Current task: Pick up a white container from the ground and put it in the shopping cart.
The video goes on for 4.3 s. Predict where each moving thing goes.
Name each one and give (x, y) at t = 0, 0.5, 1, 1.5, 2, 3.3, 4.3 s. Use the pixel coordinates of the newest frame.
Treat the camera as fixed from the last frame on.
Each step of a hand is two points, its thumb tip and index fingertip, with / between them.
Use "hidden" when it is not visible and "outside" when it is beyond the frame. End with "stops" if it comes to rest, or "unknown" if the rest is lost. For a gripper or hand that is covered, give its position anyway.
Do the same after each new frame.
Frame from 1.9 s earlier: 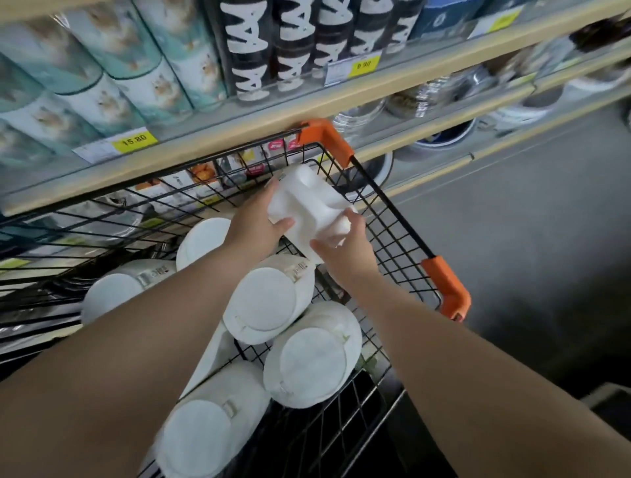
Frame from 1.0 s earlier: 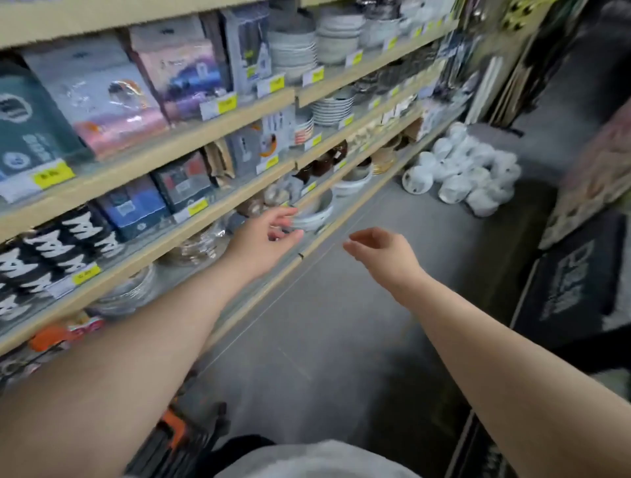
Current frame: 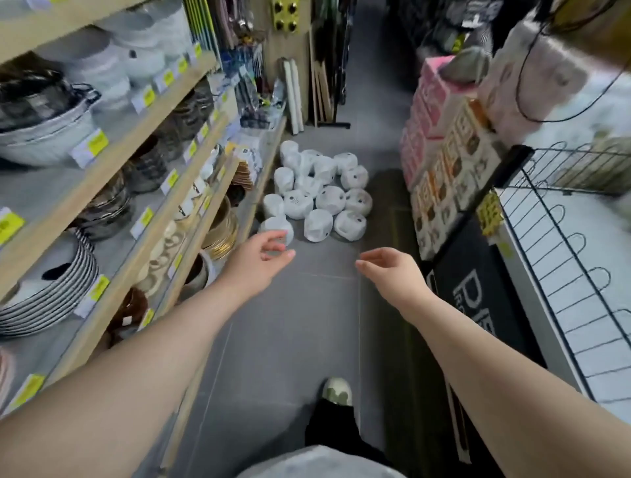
white plastic detergent container: (350, 225) (350, 225) (350, 225) (351, 223) (354, 231) (302, 98) (221, 204)
left hand: (292, 251)/(287, 231) (325, 163)/(324, 154) (341, 165)/(341, 162) (346, 217)/(342, 209) (351, 225)/(345, 213) (298, 85)/(283, 68) (245, 185)/(209, 198)
right hand: (357, 259)/(359, 256) (366, 161)/(369, 163) (367, 166)/(372, 169) (351, 220)/(365, 218) (353, 231)/(368, 225) (309, 81)/(318, 72) (240, 174)/(195, 155)

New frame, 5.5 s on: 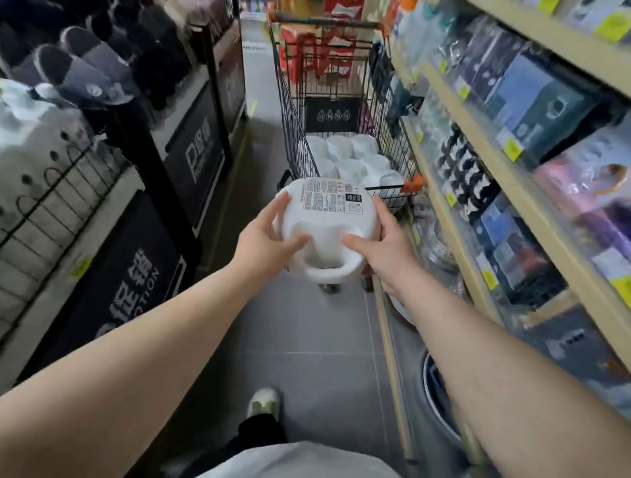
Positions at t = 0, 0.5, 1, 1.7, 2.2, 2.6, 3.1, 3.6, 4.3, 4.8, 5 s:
white plastic detergent container: (327, 227) (345, 153) (350, 167) (344, 185) (336, 187) stops
left hand: (308, 231)/(286, 188) (334, 145)/(318, 126) (349, 154)/(327, 147) (339, 179)/(329, 169) (339, 159)/(336, 157) (361, 123)/(363, 124) (401, 190)/(413, 193) outside unknown
right hand: (340, 239)/(367, 192) (354, 150)/(372, 133) (357, 149)/(365, 147) (350, 174)/(356, 168) (358, 153)/(358, 155) (383, 126)/(384, 128) (419, 210)/(423, 213) outside unknown

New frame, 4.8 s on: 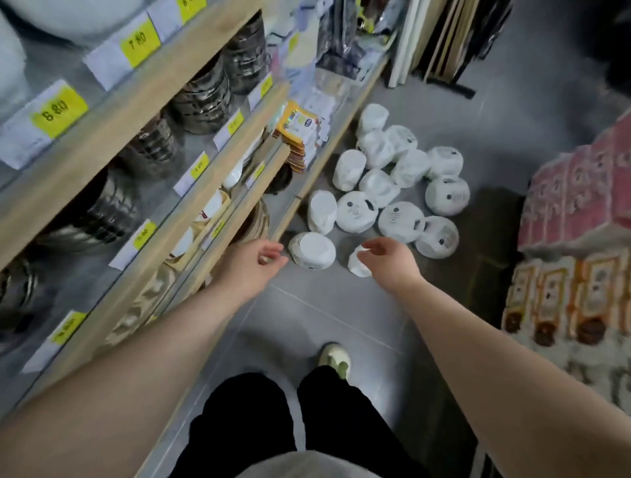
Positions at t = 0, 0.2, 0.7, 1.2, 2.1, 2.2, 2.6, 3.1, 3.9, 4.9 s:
white plastic detergent container: (313, 250) (313, 250) (314, 248) (315, 244) (293, 169) (277, 181) (46, 470) hidden hidden hidden
left hand: (286, 257)/(283, 246) (287, 242)/(284, 236) (302, 247)/(297, 234) (309, 241)/(304, 224) (291, 175)/(250, 138) (277, 193)/(221, 157) outside unknown
right hand: (360, 250)/(360, 243) (340, 239)/(345, 234) (314, 244)/(333, 239) (315, 238)/(332, 232) (301, 149)/(313, 118) (288, 161)/(294, 117) outside unknown

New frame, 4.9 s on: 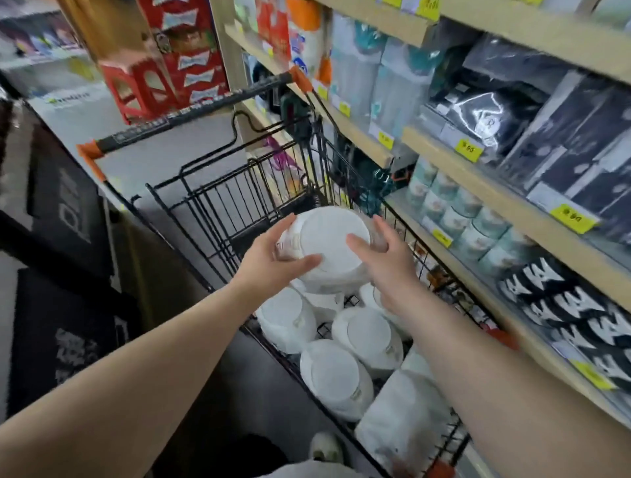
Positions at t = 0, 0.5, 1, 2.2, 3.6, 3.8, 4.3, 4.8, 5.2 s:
white plastic detergent container: (330, 248) (342, 224) (339, 217) hidden hidden hidden hidden hidden hidden
left hand: (321, 255)/(296, 213) (330, 232)/(329, 191) (327, 217)/(328, 198) unknown
right hand: (346, 232)/(371, 210) (351, 216)/(376, 213) (347, 212)/(366, 218) unknown

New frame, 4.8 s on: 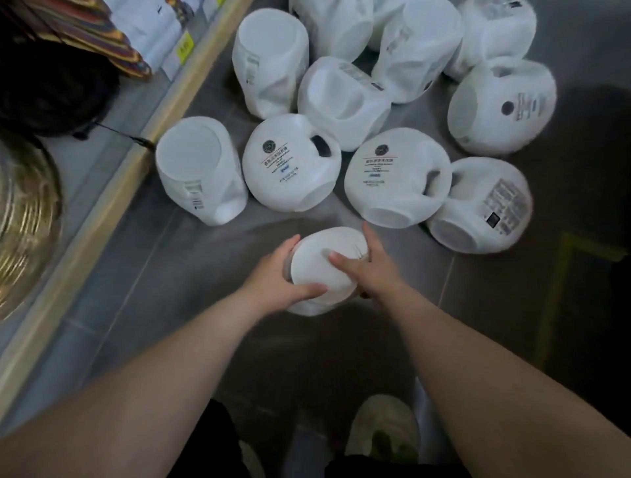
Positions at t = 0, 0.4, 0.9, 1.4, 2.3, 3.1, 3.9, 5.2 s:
white plastic detergent container: (326, 268) (323, 251) hidden hidden hidden hidden hidden hidden
left hand: (326, 292)/(299, 236) (324, 289)/(280, 201) unknown
right hand: (326, 251)/(362, 218) (320, 224)/(365, 184) unknown

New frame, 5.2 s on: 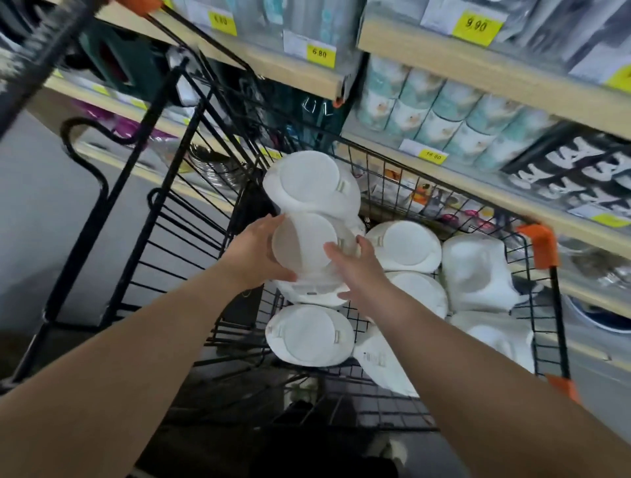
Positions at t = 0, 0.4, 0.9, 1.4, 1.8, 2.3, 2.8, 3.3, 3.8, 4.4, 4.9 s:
white plastic detergent container: (313, 250) (319, 267) hidden hidden hidden hidden hidden hidden hidden hidden hidden
left hand: (296, 280)/(284, 214) (421, 287)/(412, 245) outside outside outside outside outside outside outside outside outside
right hand: (326, 241)/(354, 234) (462, 278)/(455, 264) outside outside outside outside outside outside outside outside outside

